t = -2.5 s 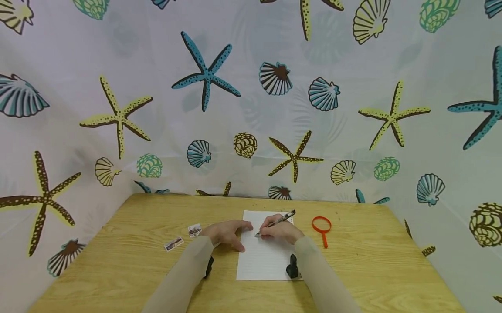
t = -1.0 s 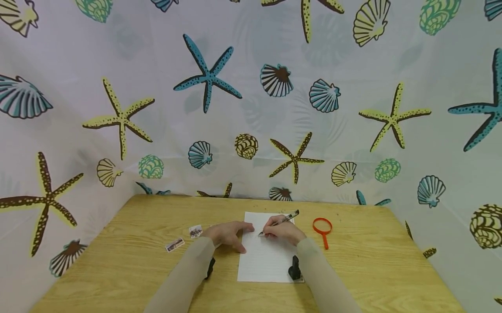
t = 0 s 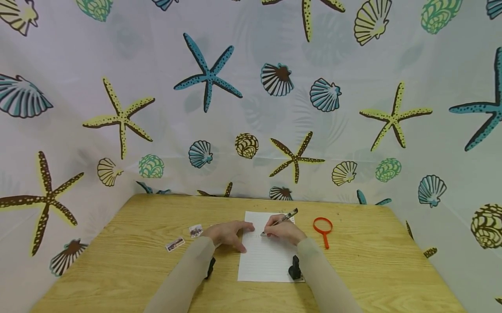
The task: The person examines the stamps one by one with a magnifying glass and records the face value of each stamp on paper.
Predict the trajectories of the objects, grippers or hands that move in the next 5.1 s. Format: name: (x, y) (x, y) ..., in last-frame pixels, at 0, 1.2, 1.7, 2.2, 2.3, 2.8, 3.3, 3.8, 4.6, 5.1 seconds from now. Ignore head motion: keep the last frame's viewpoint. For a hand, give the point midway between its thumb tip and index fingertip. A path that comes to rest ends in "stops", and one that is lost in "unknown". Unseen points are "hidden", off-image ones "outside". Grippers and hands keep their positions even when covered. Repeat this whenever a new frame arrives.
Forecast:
black pen: (281, 221) (284, 222) (285, 222) (289, 219) (290, 219) (281, 235) (285, 237) (293, 238) (304, 241) (306, 238)
right hand: (251, 223) (254, 222) (253, 219) (257, 215) (258, 215) (262, 214) (263, 215) (270, 217) (280, 222) (283, 221)

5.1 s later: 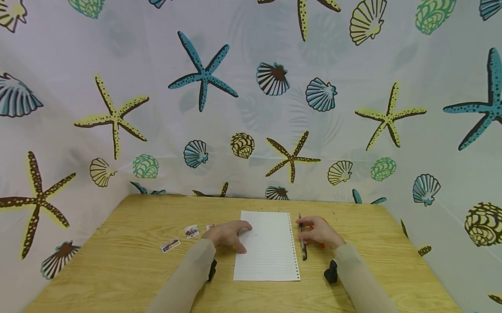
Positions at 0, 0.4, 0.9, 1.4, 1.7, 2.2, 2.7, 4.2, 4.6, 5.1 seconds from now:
red magnifying glass: (322, 242) (322, 242) (322, 242) (322, 242) (322, 242) (322, 242) (322, 242) (319, 227) (318, 227) (320, 223)
left hand: (237, 231) (238, 231) (238, 231) (238, 231) (237, 231) (238, 229) (237, 222) (222, 210) (220, 209) (216, 208)
right hand: (279, 221) (278, 222) (277, 222) (277, 222) (278, 221) (284, 217) (291, 220) (298, 229) (299, 228) (298, 225)

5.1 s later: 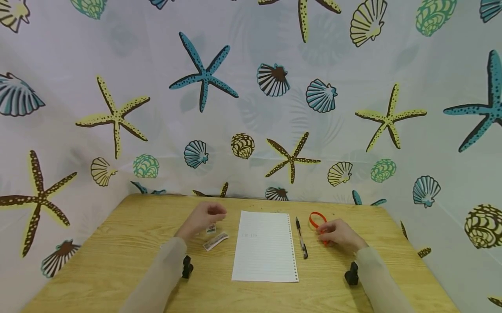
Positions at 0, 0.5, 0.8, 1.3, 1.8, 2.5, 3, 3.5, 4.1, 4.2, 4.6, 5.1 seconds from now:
red magnifying glass: (318, 223) (311, 219) (305, 219) (294, 218) (279, 218) (255, 221) (243, 226) (233, 229) (224, 232) (222, 232) (213, 235) (205, 238)
left hand: (216, 208) (209, 209) (201, 210) (190, 217) (185, 221) (184, 224) stops
right hand: (298, 225) (291, 222) (286, 222) (277, 222) (264, 224) (244, 227) (234, 231) (228, 233) (221, 234) (220, 235) (214, 237) (208, 238)

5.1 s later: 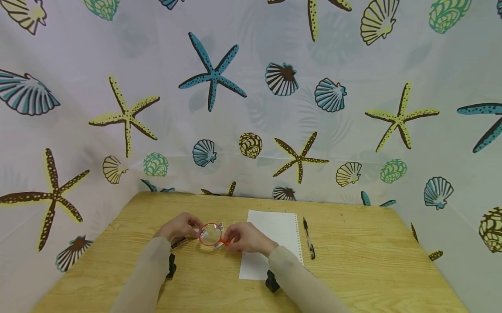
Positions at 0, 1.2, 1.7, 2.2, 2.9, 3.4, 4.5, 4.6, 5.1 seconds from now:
red magnifying glass: (214, 237) (212, 240) (212, 240) (212, 241) (212, 240) (212, 240) (226, 227) (232, 224) (254, 219)
right hand: (216, 236) (216, 237) (217, 237) (217, 237) (218, 237) (218, 237) (225, 235) (227, 233) (242, 227)

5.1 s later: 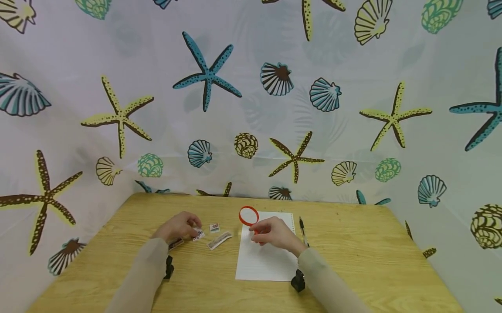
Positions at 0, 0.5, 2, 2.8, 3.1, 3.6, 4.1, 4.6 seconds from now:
red magnifying glass: (250, 219) (274, 217) (312, 223) (317, 227) stops
left hand: (192, 223) (204, 214) (240, 224) (241, 227) stops
right hand: (238, 227) (256, 224) (288, 227) (295, 230) (297, 231) (298, 229) (291, 222) (285, 224)

